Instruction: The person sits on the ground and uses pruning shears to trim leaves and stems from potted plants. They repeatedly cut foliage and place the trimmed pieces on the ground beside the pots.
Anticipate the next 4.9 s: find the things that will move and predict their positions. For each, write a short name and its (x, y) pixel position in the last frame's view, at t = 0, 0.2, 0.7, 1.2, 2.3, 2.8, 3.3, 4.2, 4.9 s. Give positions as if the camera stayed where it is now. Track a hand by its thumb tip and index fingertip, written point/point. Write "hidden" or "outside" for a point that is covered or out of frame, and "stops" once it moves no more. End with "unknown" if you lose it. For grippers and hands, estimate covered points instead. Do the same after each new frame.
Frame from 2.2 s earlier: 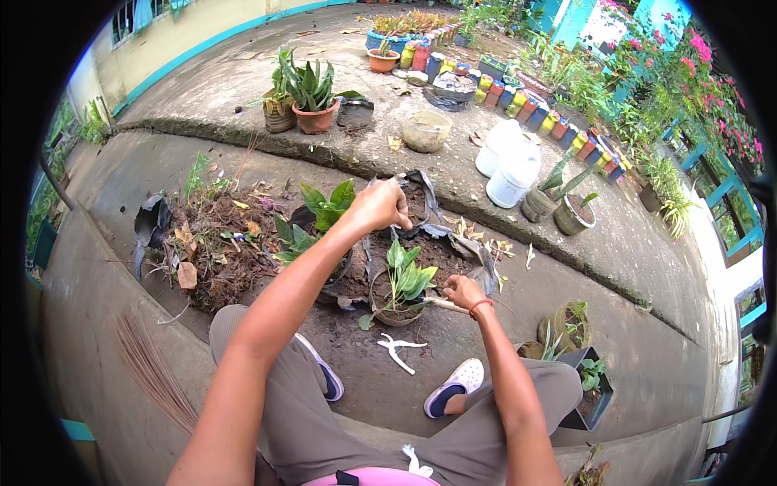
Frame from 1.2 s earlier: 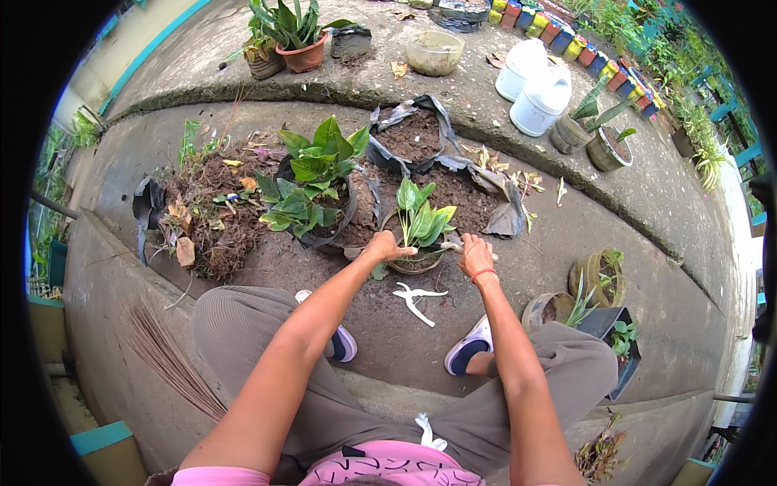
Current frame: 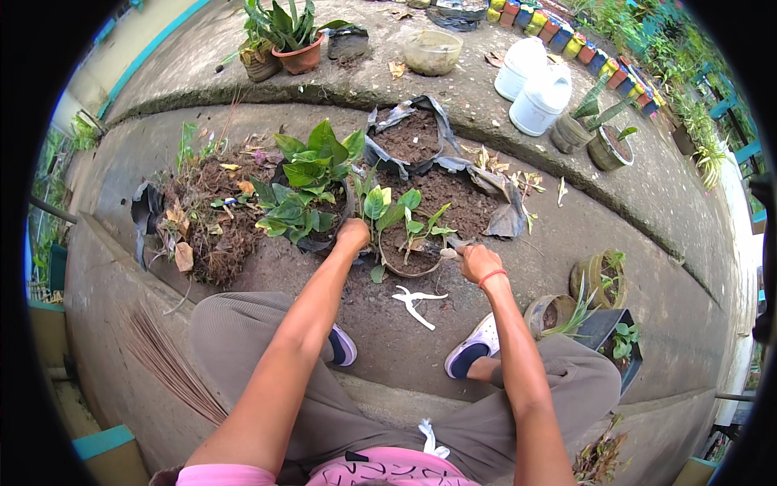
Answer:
small trowel with pale wooden handle: (444, 253) (440, 252) (451, 251) (429, 238) (432, 244) (456, 242) (442, 234) (453, 234) (444, 242)
leafy green plant cutting: (419, 222) (418, 220) (400, 190) (415, 199) (424, 224) (425, 223) (416, 220) (407, 222) (398, 219)
left hand: (362, 242)/(357, 238) (401, 247)/(387, 242) (401, 227)/(400, 222) (415, 220)/(407, 215) (401, 229)/(402, 224) (401, 229)/(402, 228) (401, 232)/(399, 219) (404, 236)/(393, 226) (407, 244)/(408, 234)
right hand: (465, 261)/(459, 253) (462, 258)/(457, 255) (477, 258)/(474, 256) (445, 246)/(446, 247) (442, 249)/(443, 253) (470, 247)/(475, 253) (448, 235)/(455, 240) (468, 234)/(469, 236) (454, 249)/(464, 256)

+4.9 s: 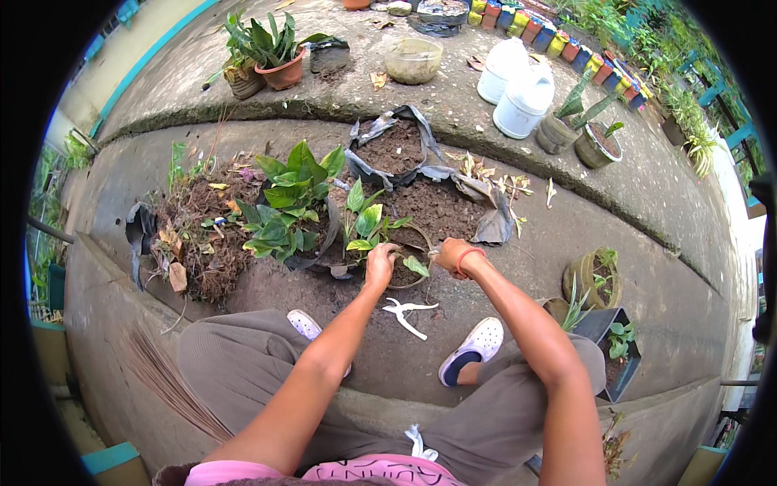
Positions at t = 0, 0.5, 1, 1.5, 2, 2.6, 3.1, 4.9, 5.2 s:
small trowel with pale wooden handle: (430, 253) (439, 250) (452, 254) (443, 257) (440, 260) (452, 249) (436, 289) (419, 277) (421, 274)
plant cutting with a yellowing leaf: (365, 221) (365, 221) (365, 221) (365, 221) (365, 221) (365, 221) (364, 228) (375, 243) (378, 247)
left hand: (394, 255)/(395, 246) (406, 238)/(407, 239) (407, 250)/(409, 244) (410, 260)/(398, 244) (407, 249)/(411, 242) (364, 280)/(363, 275) (363, 259)/(352, 256) (379, 243)/(377, 238) (373, 248)/(377, 247)
right hand: (439, 259)/(450, 265) (442, 252)/(462, 265) (461, 259)/(475, 270) (445, 260)/(460, 278) (443, 264)/(454, 278) (466, 258)/(483, 273) (442, 295)/(451, 293) (423, 279)/(421, 284) (427, 277)/(426, 283)

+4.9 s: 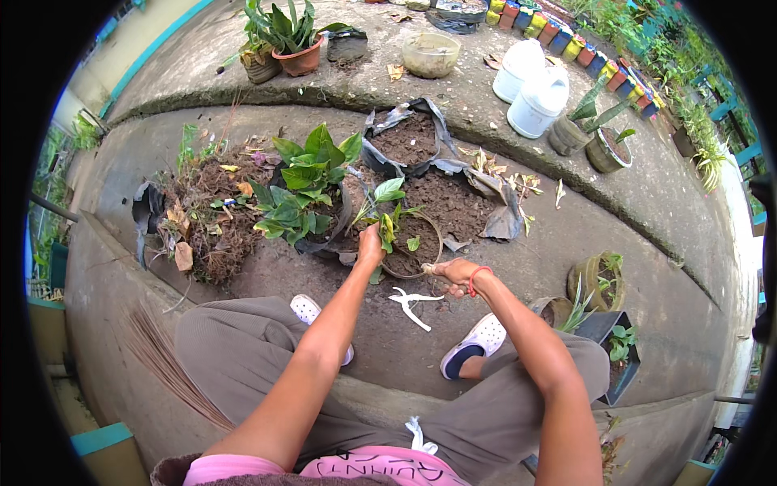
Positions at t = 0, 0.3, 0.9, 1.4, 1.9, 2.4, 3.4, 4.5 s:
plant cutting with a yellowing leaf: (386, 231) (388, 235) (406, 238) (406, 235) (392, 238) (402, 240) (406, 247) (406, 258)
left hand: (389, 232)/(387, 227) (383, 237)/(386, 237) (391, 249)/(390, 238) (387, 244)/(385, 234) (384, 241)/(383, 238) (390, 248)/(387, 240) (385, 245)/(386, 241) (386, 252)/(397, 245)
right hand: (431, 269)/(428, 275) (436, 268)/(434, 274) (442, 278)/(438, 279) (426, 270)/(434, 279) (429, 267)/(431, 273) (432, 263)/(452, 271) (440, 276)/(441, 272) (441, 277)/(442, 272)

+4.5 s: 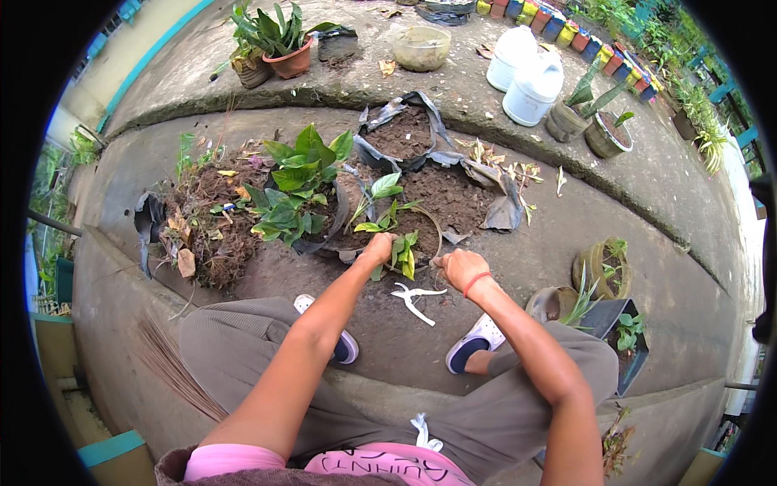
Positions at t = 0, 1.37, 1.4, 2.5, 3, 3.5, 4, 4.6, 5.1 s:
small trowel with pale wooden handle: (435, 261) (442, 253) (442, 254) hidden (436, 257) (440, 259) (442, 259) (450, 262) (455, 258)
plant cutting with a yellowing leaf: (402, 253) (386, 249) stops
plant cutting with broad green leaves: (380, 191) (392, 159) (392, 154) (447, 256) (413, 217) (415, 231) (427, 228) (427, 247) (428, 243)
left hand: (386, 248)/(398, 241) (378, 192)/(371, 187) (381, 189)/(375, 185) (433, 264)/(427, 256) (405, 241)/(401, 231) (405, 247)/(404, 242) (414, 243)/(415, 239) stops
right hand: (441, 270)/(443, 265) (456, 252)/(458, 257) (455, 253)/(457, 258) (458, 257)/(457, 261) (447, 262)/(449, 259) (441, 263)/(448, 271) (442, 261)/(452, 269) (448, 266)/(455, 263) (459, 266)/(462, 259)

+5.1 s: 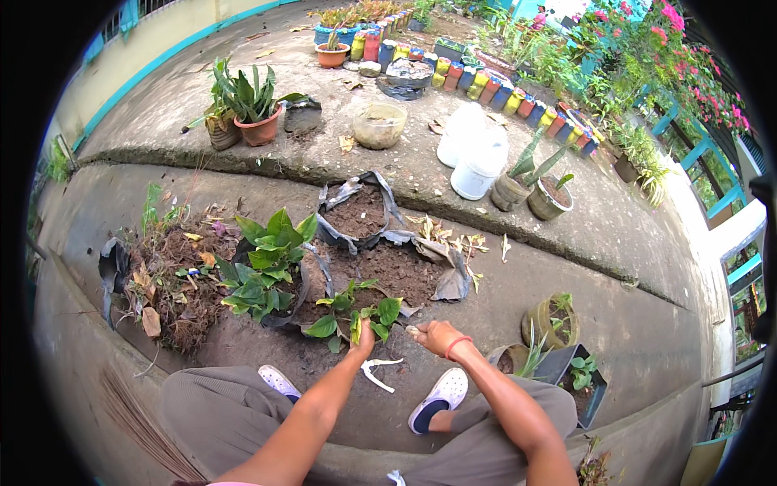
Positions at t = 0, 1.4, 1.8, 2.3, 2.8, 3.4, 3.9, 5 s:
small trowel with pale wooden handle: (410, 329) (405, 330) (399, 338) (409, 319) (411, 324) (408, 321) (418, 321) (387, 348)
left hand: (368, 320)/(368, 318) (364, 323)/(365, 322) (370, 321)/(367, 322) (370, 316)/(370, 314) (374, 326)/(369, 313) (362, 329)/(363, 316) (369, 302)/(376, 299) (342, 339)/(339, 334)
right hand: (414, 337)/(417, 330) (407, 334)/(415, 339) (401, 342)/(406, 343) (411, 324)/(420, 332) (413, 328)/(420, 330) (410, 324)/(414, 329) (425, 326)/(424, 325) (397, 356)/(400, 348)

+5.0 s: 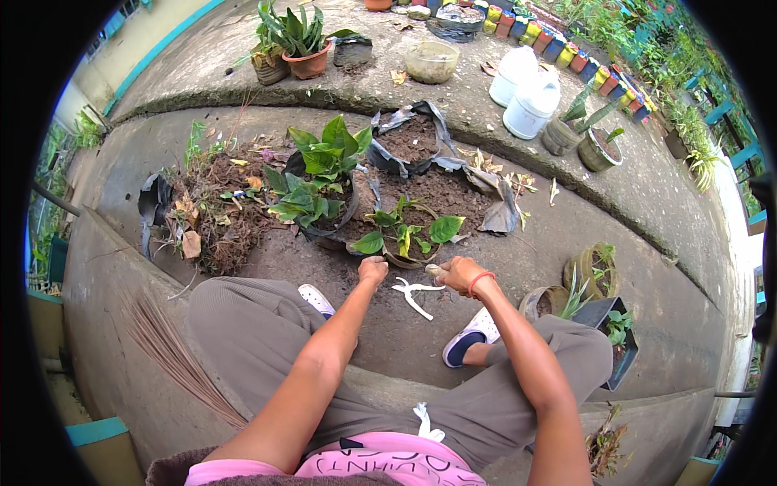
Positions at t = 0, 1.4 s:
small trowel with pale wooden handle: (431, 269) (483, 223)
right hand: (441, 277)/(444, 270) (478, 244)/(486, 253)

